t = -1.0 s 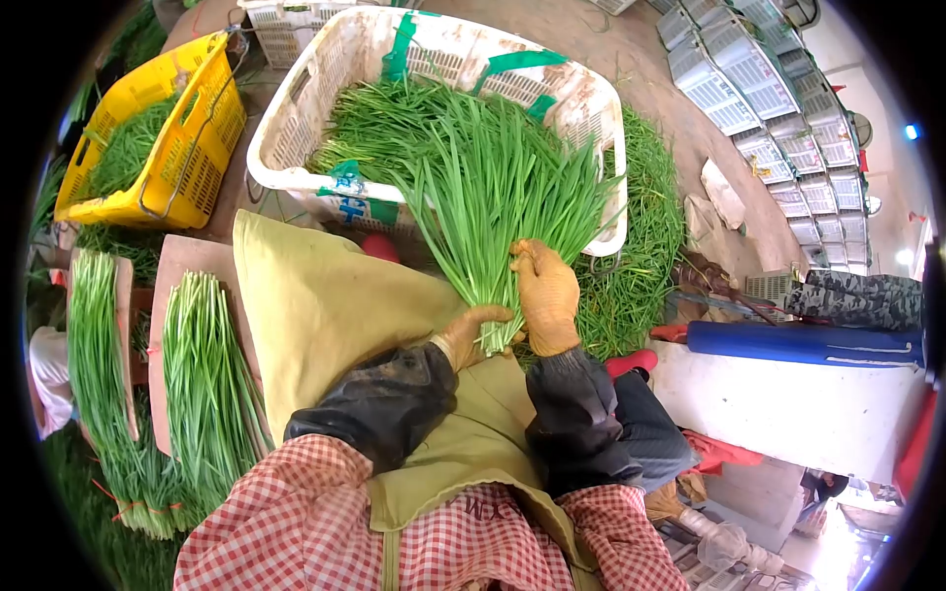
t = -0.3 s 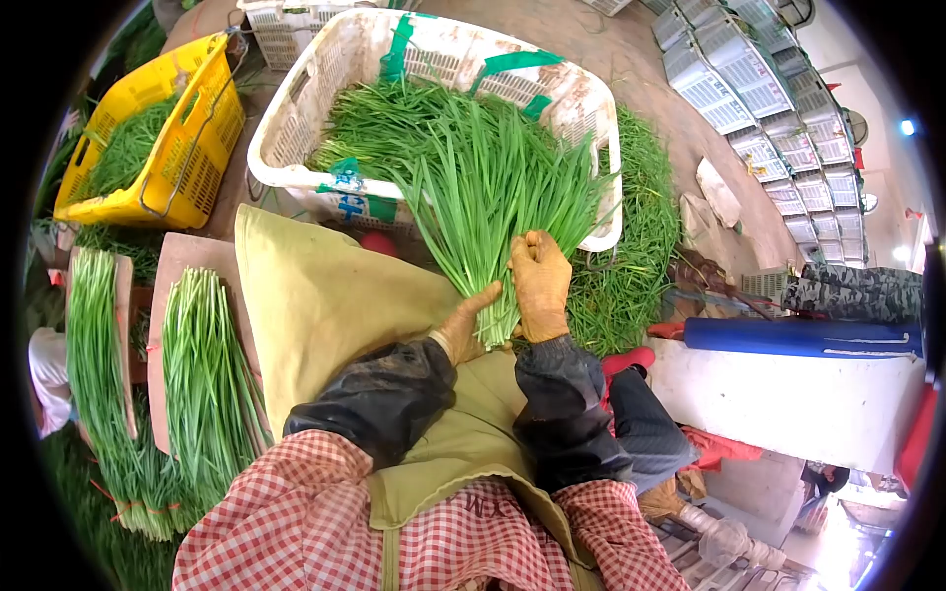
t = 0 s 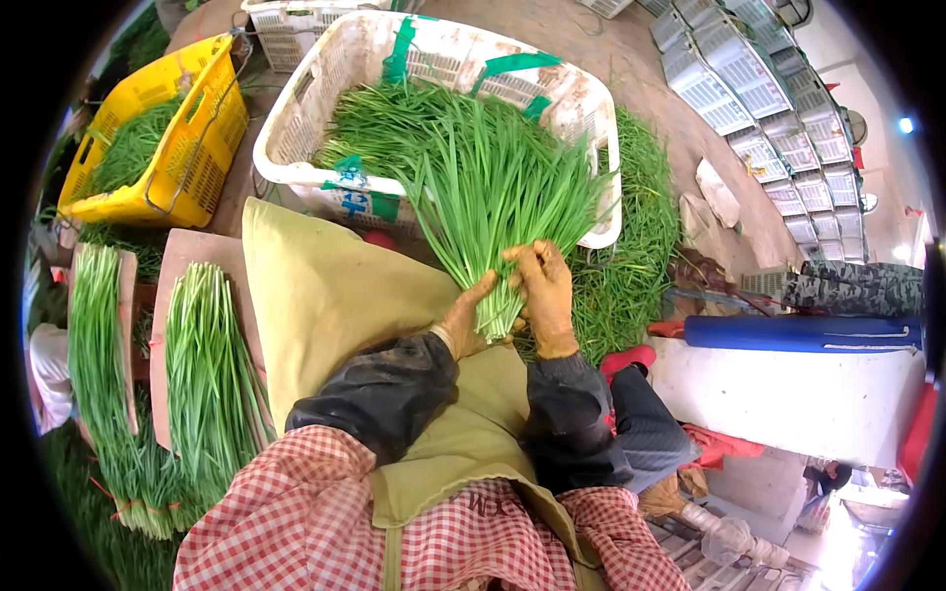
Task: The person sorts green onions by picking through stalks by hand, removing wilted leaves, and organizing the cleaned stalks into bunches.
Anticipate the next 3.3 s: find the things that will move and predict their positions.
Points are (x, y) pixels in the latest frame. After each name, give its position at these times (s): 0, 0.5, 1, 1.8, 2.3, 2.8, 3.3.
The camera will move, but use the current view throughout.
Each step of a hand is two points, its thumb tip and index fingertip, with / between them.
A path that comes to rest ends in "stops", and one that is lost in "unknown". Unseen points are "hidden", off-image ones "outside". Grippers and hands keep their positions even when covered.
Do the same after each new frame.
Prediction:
bunch of green onions: (495, 213) (499, 213) (552, 194) (570, 294) (498, 340) (407, 336) (414, 384)
left hand: (488, 273)/(514, 284) (498, 280)/(520, 291) (503, 331)/(529, 319) (451, 185)/(495, 167) (325, 276)/(395, 227) (248, 318)/(281, 277) (249, 379)/(264, 333)
right hand: (523, 252)/(520, 254) (642, 294)/(613, 285) (572, 264)/(564, 241) (676, 321)/(669, 306) (450, 427)/(448, 417) (634, 346)/(654, 332) (331, 422)/(333, 324)

